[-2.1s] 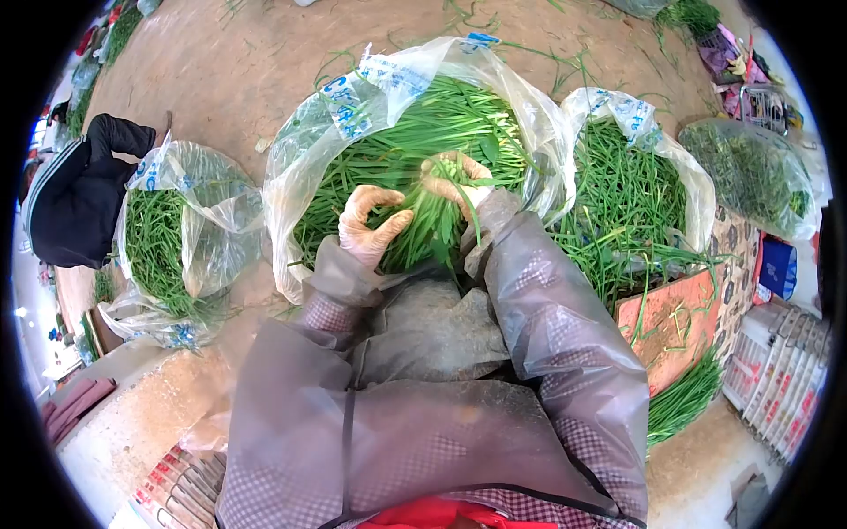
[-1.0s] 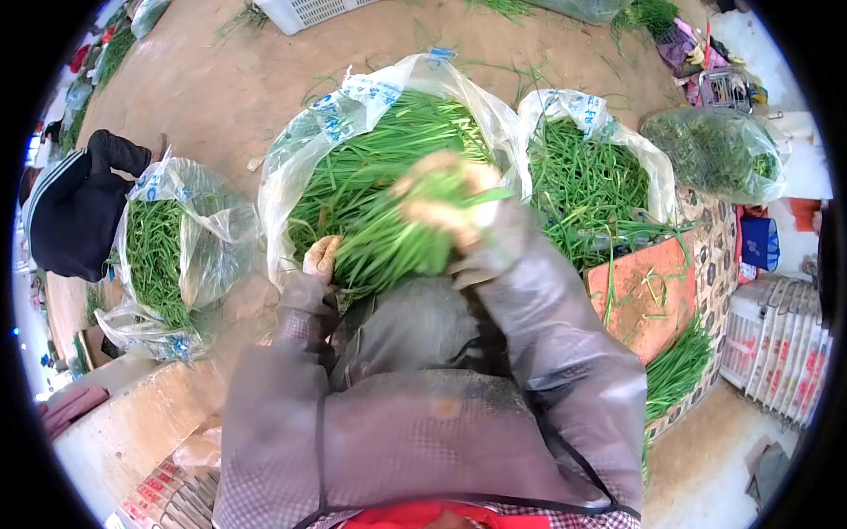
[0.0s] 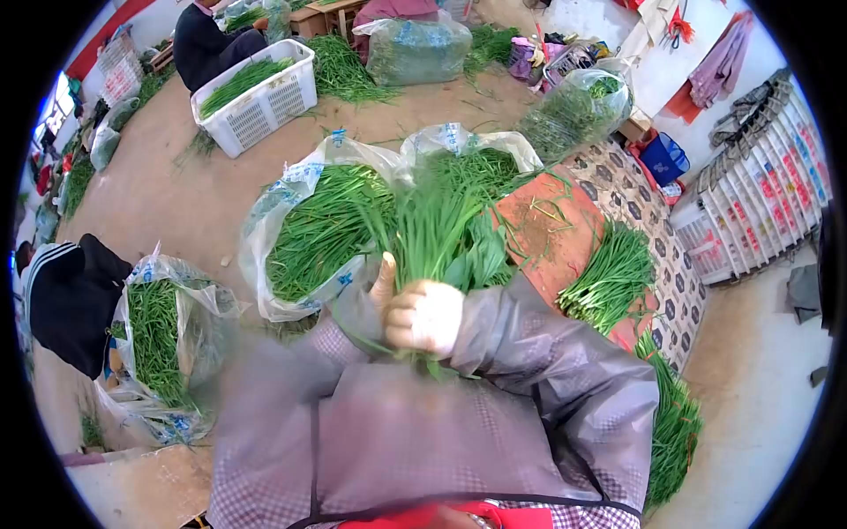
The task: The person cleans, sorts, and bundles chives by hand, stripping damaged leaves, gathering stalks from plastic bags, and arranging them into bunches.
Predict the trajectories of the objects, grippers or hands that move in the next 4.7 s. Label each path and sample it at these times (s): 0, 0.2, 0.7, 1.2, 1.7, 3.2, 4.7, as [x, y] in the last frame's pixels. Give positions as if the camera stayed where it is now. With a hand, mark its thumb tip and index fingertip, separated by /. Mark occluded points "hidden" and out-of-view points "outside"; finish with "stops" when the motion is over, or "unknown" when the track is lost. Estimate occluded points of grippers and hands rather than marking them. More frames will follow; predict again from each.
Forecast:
bunch of green chives: [429, 245] [430, 224] [406, 241] [371, 224] [353, 198] [526, 196] [536, 185]
left hand: [393, 266]/[405, 288] [399, 281]/[385, 304] [390, 267]/[425, 266] [353, 240]/[394, 219] [351, 236]/[386, 216] [537, 239]/[524, 182] [560, 168]/[566, 158]
right hand: [409, 338]/[406, 328] [400, 363]/[393, 352] [440, 268]/[449, 258] [492, 252]/[482, 242] [525, 282]/[532, 255] [509, 238]/[528, 183] [525, 194]/[517, 162]

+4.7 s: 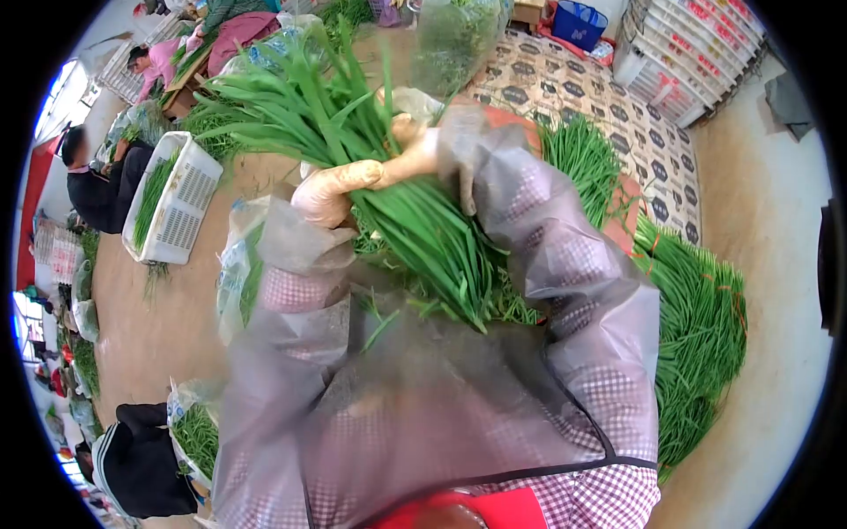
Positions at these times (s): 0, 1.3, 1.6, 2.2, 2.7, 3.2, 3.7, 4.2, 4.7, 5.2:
bunch of green chives: [377, 185] [303, 294] [304, 290] [302, 294] [298, 311] [275, 328] [271, 340] [269, 359] [269, 363] [268, 377]
left hand: [372, 165]/[394, 130] [226, 312]/[229, 314] [233, 314]/[237, 314] [235, 319]/[242, 315] [222, 326]/[223, 327] [203, 351]/[199, 348] [198, 371]/[198, 368] [192, 388]/[192, 382] [194, 400]/[194, 391] [192, 405]/[193, 404]
right hand: [375, 200]/[359, 160] [406, 233]/[401, 242] [372, 279]/[370, 278] [365, 328]/[362, 322] [359, 307]/[350, 293] [421, 283]/[413, 290] [374, 309]/[371, 310] [349, 334]/[339, 314] [339, 311]/[333, 299] [437, 300]/[437, 277]

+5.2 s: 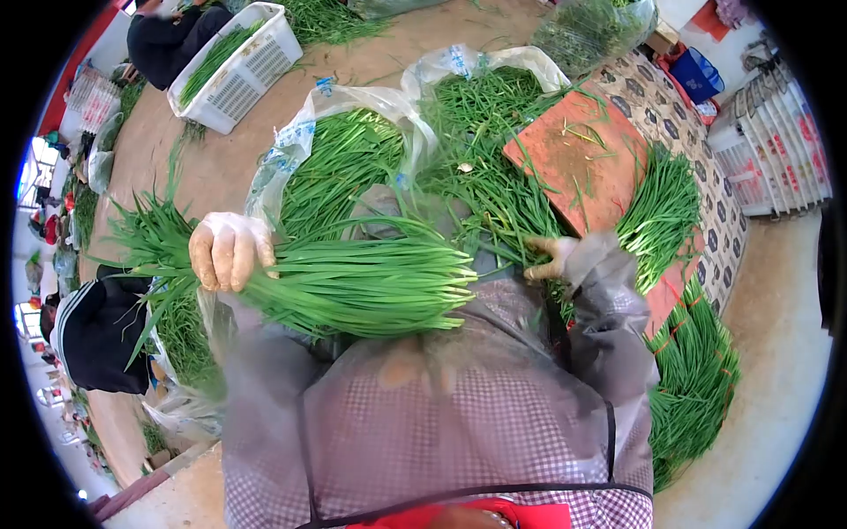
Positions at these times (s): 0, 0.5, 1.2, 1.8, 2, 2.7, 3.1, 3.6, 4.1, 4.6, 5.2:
bunch of green chives: [331, 280] [340, 270] [358, 266] [342, 224] [346, 222] [351, 217] [349, 215] [350, 211] stops
left hand: [206, 289]/[209, 287] [217, 270]/[222, 270] [224, 252]/[229, 250] [241, 209]/[239, 205] [244, 206]/[244, 202] [256, 202]/[257, 197] [259, 206]/[259, 205] stops
right hand: [529, 262]/[530, 239] [431, 238]/[421, 225] [474, 223]/[461, 193] [521, 199]/[515, 207] [449, 236]/[437, 225] [437, 215]/[428, 221] [546, 210]/[538, 212] [433, 216]/[431, 195] [455, 211]/[442, 208] [471, 199]/[460, 196] [506, 207]/[501, 208]

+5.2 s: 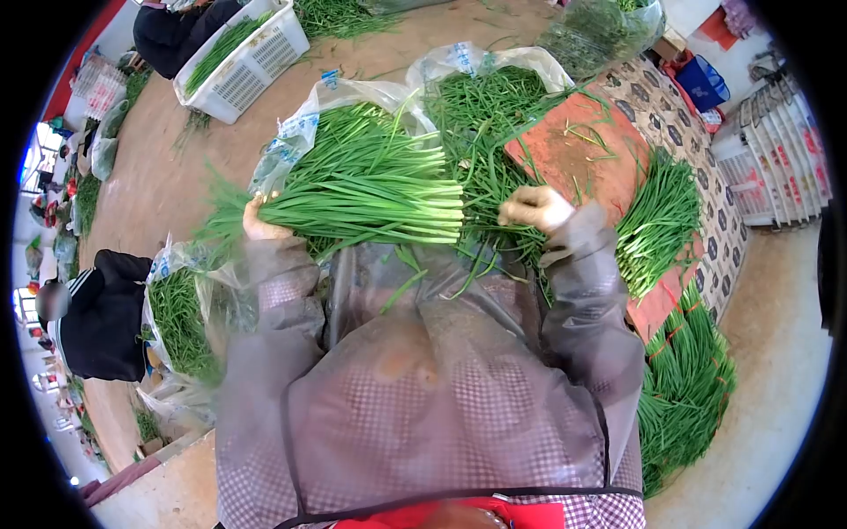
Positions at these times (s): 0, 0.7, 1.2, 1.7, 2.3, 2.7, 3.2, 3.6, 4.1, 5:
bunch of green chives: [355, 202] [352, 203] [349, 199] [331, 226] [326, 237] [320, 236] [312, 255] [305, 252] [309, 251] [313, 248]
left hand: [258, 197]/[262, 197] [262, 204]/[268, 204] [262, 207]/[266, 206] [233, 214]/[233, 211] [225, 228]/[224, 223] [226, 227]/[225, 222] [215, 251]/[215, 248] [208, 254]/[211, 242] [215, 237]/[219, 230] [219, 234]/[219, 229]
right hand: [504, 203]/[499, 204] [501, 214]/[503, 208] [413, 213]/[404, 215] [432, 235]/[430, 238] [398, 261]/[401, 254] [416, 232]/[408, 186] [470, 234]/[466, 226] [379, 221]/[338, 180] [480, 219]/[477, 218] [426, 196]/[418, 197]

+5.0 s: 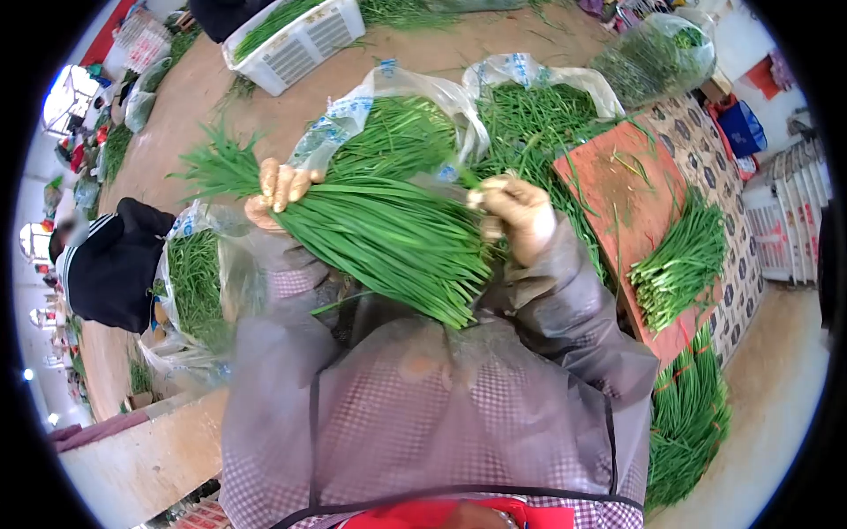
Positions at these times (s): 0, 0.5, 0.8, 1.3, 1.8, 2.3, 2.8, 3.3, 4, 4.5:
bunch of green chives: [364, 231] [378, 230] [373, 229] [385, 211] [394, 194] [393, 188] [400, 193] [395, 182] [390, 177] [391, 186]
left hand: [267, 200]/[268, 195] [270, 197]/[271, 195] [269, 194]/[271, 190] [279, 171]/[282, 171] [290, 170]/[299, 168] [291, 184]/[304, 174] [290, 172]/[296, 170] [301, 173]/[314, 167] [303, 176]/[316, 169] [303, 180]/[318, 170]
right hand: [487, 200]/[478, 199] [506, 243]/[504, 229] [523, 217]/[515, 222] [533, 217]/[529, 213] [513, 251]/[507, 251] [488, 251]/[480, 239] [461, 272]/[457, 264] [464, 235]/[461, 224] [431, 214]/[422, 207] [462, 239]/[460, 236]

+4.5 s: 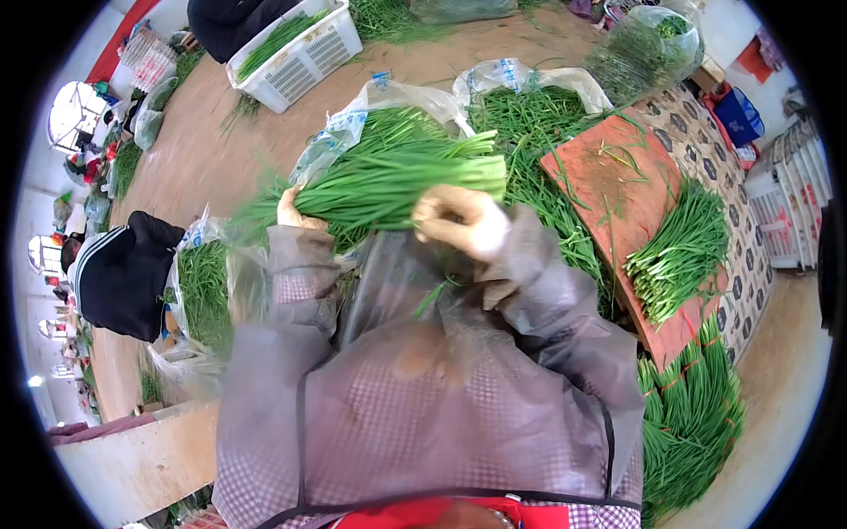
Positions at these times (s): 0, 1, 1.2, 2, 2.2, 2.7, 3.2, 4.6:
bunch of green chives: [381, 189] [409, 213] [410, 285] [405, 270] [414, 257] [405, 278] [395, 290] [608, 95]
left hand: [299, 185]/[312, 176] [319, 235]/[306, 218] [339, 374]/[367, 346] [375, 187]/[384, 176] [426, 212]/[432, 176] [424, 274]/[449, 219] [410, 237]/[436, 237] [304, 170]/[330, 177]
right hand: [431, 224]/[431, 221] [573, 209]/[513, 178] [535, 207]/[493, 199] [486, 194]/[463, 181] [471, 187]/[454, 166] [419, 225]/[409, 157] [477, 243]/[469, 225] unknown

